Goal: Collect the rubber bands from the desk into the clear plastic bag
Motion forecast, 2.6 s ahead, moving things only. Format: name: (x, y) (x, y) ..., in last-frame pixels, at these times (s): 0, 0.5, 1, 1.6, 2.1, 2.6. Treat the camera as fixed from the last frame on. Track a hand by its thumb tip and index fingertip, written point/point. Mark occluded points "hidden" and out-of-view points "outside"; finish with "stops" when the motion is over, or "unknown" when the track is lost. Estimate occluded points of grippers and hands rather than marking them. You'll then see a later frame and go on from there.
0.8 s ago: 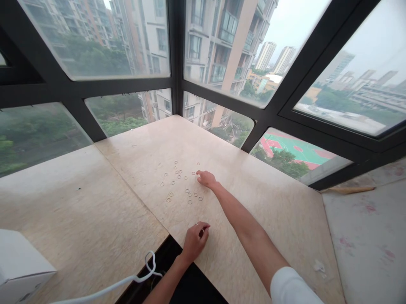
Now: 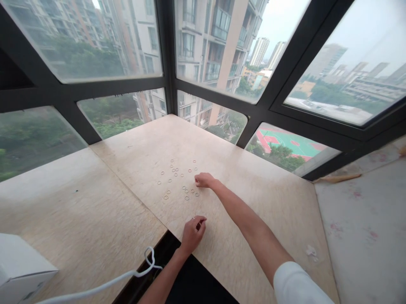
yellow rubber band: (196, 182) (255, 224) (340, 299) (328, 291) (328, 288) hidden
right hand: (194, 182)/(195, 180) (250, 221)/(250, 224) (333, 289)/(327, 287) (326, 288)/(323, 278) (323, 281)/(318, 281) (322, 279)/(313, 273)

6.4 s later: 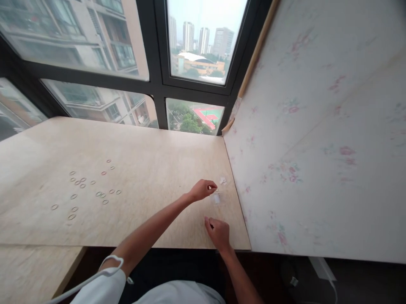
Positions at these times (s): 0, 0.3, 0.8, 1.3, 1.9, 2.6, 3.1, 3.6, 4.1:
yellow rubber band: (112, 192) (112, 192) (112, 192) (112, 192) (112, 192) (111, 194) (124, 189) (186, 189) (222, 196)
left hand: (215, 189)/(217, 190) (221, 190)/(223, 191) (215, 210)/(218, 188) (194, 205)/(195, 190) (147, 208)/(151, 207) (145, 209)/(145, 211) (146, 206)/(150, 204) (145, 203)/(148, 201) (146, 202)/(148, 200)
right hand: (207, 218)/(210, 229) (208, 217)/(209, 229) (207, 217)/(209, 229) (206, 220)/(210, 230) (134, 189)/(140, 194) (108, 196)/(113, 191) (123, 187)/(125, 186) (185, 187)/(187, 192) (223, 194)/(224, 195)

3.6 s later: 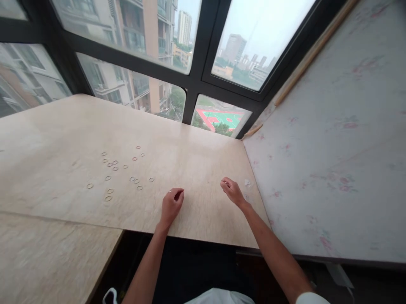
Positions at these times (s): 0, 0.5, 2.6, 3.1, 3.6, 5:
yellow rubber band: (221, 184) (253, 196) hidden hidden hidden hidden
yellow rubber band: (89, 186) (89, 186) (87, 189) (91, 189) (96, 185) (240, 191)
left hand: (182, 193)/(184, 192) (184, 192)/(184, 191) (84, 191)/(84, 193) (90, 194)/(86, 194) (100, 187)/(94, 188) (241, 191)/(241, 190)
right hand: (221, 183)/(223, 188) (255, 194)/(254, 195) unknown

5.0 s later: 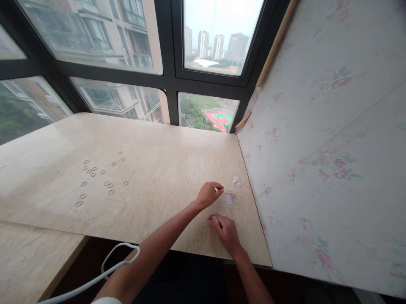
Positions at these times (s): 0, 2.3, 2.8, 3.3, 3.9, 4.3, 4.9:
yellow rubber band: (82, 197) (118, 184) (213, 191) (228, 191) hidden hidden hidden
right hand: (214, 217)/(208, 221) (119, 188)/(119, 187) (211, 191)/(214, 191) (231, 191)/(229, 189) (208, 218)/(205, 215) (213, 219)/(207, 216) (212, 218)/(208, 219)

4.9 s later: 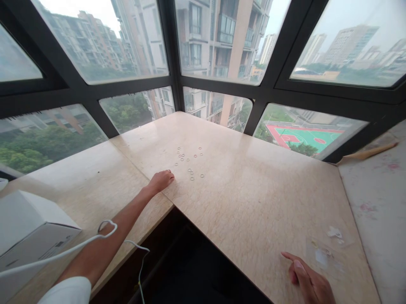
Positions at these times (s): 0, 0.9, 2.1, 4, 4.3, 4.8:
yellow rubber band: (173, 179) (193, 175) hidden hidden hidden hidden
yellow rubber band: (188, 160) (188, 160) (188, 160) (194, 163) (222, 171) (306, 223)
left hand: (173, 178)/(174, 182) (193, 177)/(192, 177) (284, 213)/(290, 215) (237, 196)/(239, 200) (235, 194)/(235, 198) (236, 192)/(239, 191)
right hand: (296, 263)/(283, 257) (295, 262)/(280, 254) (298, 259)/(282, 255) (196, 163)/(196, 162) (222, 170)/(223, 173) (313, 223)/(305, 226)

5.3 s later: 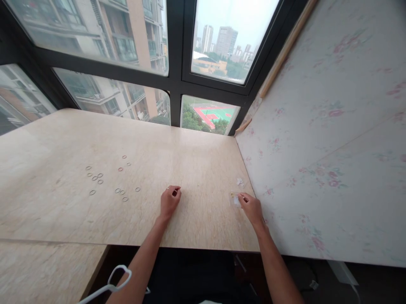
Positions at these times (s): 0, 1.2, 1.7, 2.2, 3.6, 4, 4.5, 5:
yellow rubber band: (89, 175) (89, 175) (88, 178) (96, 167) hidden hidden hidden hidden
left hand: (178, 191)/(180, 189) (80, 181)/(84, 180) (87, 181)/(84, 180) (98, 168)/(95, 169) (221, 190)/(222, 190) (198, 200)/(198, 199) (193, 207)/(194, 213) unknown

